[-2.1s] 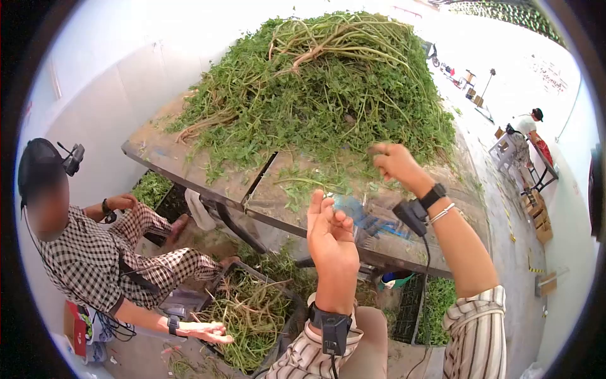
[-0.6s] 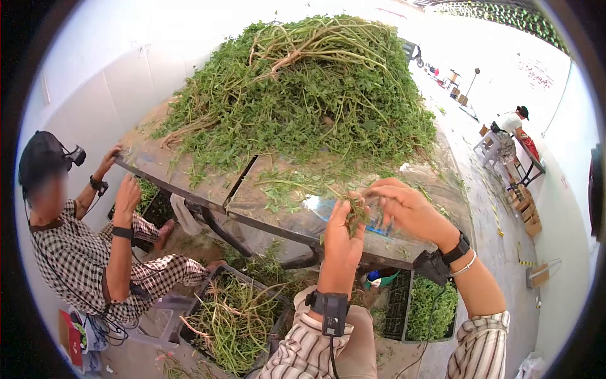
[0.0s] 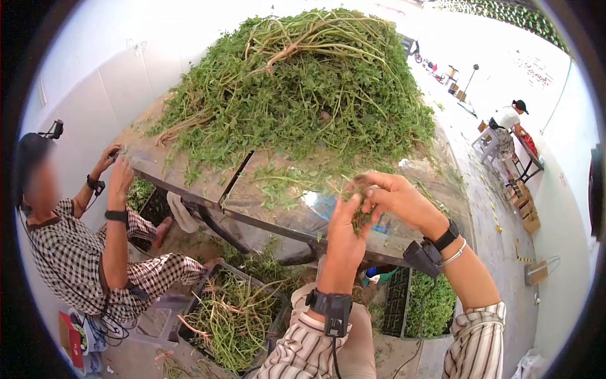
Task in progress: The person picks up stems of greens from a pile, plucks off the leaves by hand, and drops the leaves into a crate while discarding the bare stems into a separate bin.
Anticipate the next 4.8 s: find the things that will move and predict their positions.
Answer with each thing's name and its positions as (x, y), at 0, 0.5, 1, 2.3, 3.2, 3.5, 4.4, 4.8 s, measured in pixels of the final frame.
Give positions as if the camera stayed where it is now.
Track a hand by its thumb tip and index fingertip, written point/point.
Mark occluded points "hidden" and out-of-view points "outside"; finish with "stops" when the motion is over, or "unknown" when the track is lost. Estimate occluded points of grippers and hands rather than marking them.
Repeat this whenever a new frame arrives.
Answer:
handful of plucked green leaves: (360, 216) (341, 218) (339, 219) (341, 225) (334, 208) (334, 205) (317, 204) (312, 209)
short leafy sprig: hidden hidden (358, 164) (374, 138) (364, 141) (339, 168) (350, 178) hidden
left hand: (352, 196)/(356, 184) (326, 200)/(332, 193) (326, 201)/(329, 193) (332, 205)/(333, 197) (338, 191)/(332, 179) (342, 188)/(337, 181) (330, 191)/(325, 187) (309, 194)/(311, 191)
right hand: (370, 191)/(357, 184) (353, 167)/(341, 158) (373, 169)/(370, 165) (374, 138)/(372, 132) (371, 134)/(363, 139) (342, 166)/(335, 170) (367, 169)/(369, 166) (329, 153)/(319, 144)

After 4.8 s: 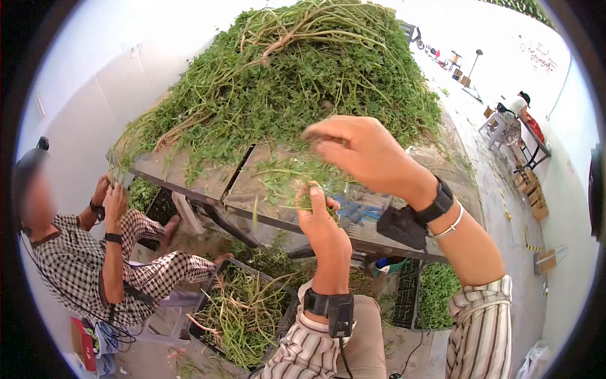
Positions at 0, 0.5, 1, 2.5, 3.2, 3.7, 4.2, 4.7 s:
handful of plucked green leaves: (316, 203) (314, 205) (309, 201) (334, 209) (332, 202) (349, 196) (357, 186) (485, 223)
left hand: (312, 187)/(314, 184) (298, 188)/(303, 186) (294, 188)/(300, 186) (307, 190)/(318, 184) (307, 187)/(320, 176) (333, 183)/(345, 166) (351, 187)/(351, 168) (356, 188)/(356, 176)
right hand: (330, 144)/(319, 135) (343, 207)/(342, 202) (381, 179)/(381, 175) (415, 172)/(410, 167) (425, 195)/(419, 194) (358, 201)/(356, 179) (359, 192)/(359, 182) (492, 226)/(493, 223)

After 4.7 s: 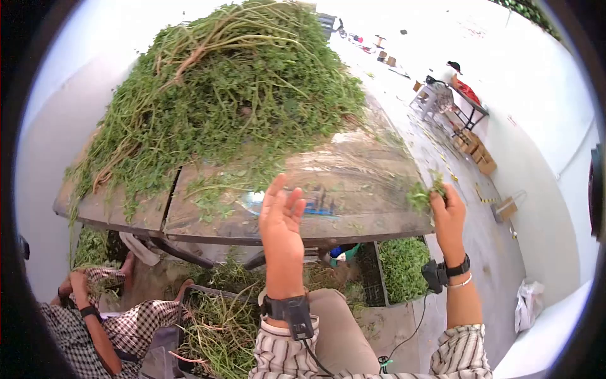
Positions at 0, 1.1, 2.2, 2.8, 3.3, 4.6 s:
long green stem: hidden hidden (276, 87) (312, 119) (324, 162) (320, 188)
left hand: (281, 190)/(280, 178) (289, 196)/(286, 182) (260, 197)/(261, 185) (293, 192)/(290, 176) (327, 191)/(327, 173) (292, 189)/(290, 177)
right hand: (433, 195)/(434, 192) (432, 227)/(429, 222) (292, 99)/(295, 100) (365, 139)/(364, 135) (370, 178)/(363, 165) (366, 198)/(359, 187)

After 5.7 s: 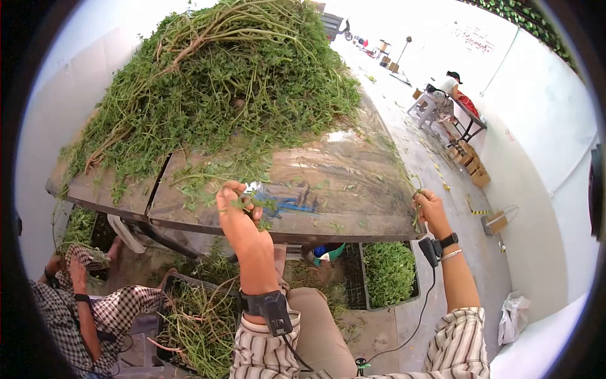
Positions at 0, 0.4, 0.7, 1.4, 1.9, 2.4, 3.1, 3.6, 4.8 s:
long green stem: (415, 192) (413, 176) (407, 160) (407, 166) (400, 158) (399, 154) (395, 152) (383, 142) (383, 142)
handful of plucked green leaves: (256, 208) (253, 211) (257, 213) (258, 215) (256, 217) (255, 218) (252, 217) stops
right hand: (417, 195)/(415, 200) (416, 183)/(414, 187) (417, 164)/(414, 166) (421, 172)/(420, 172) (416, 172)/(414, 163) (415, 167)/(410, 158) (411, 172)/(404, 163) (397, 176)/(393, 167) (372, 171)/(373, 174)

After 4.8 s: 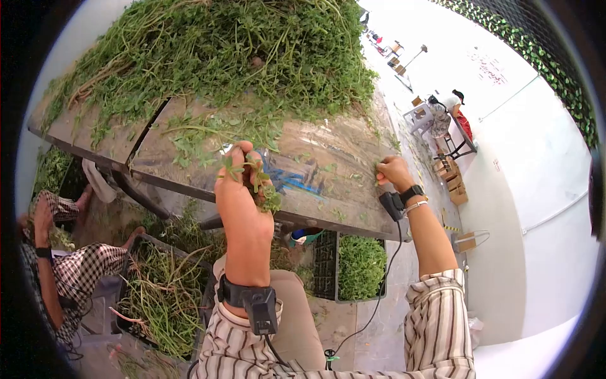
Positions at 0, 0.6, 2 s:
right hand: (378, 165)/(377, 168) (372, 163)/(375, 172) (313, 164)/(320, 177)

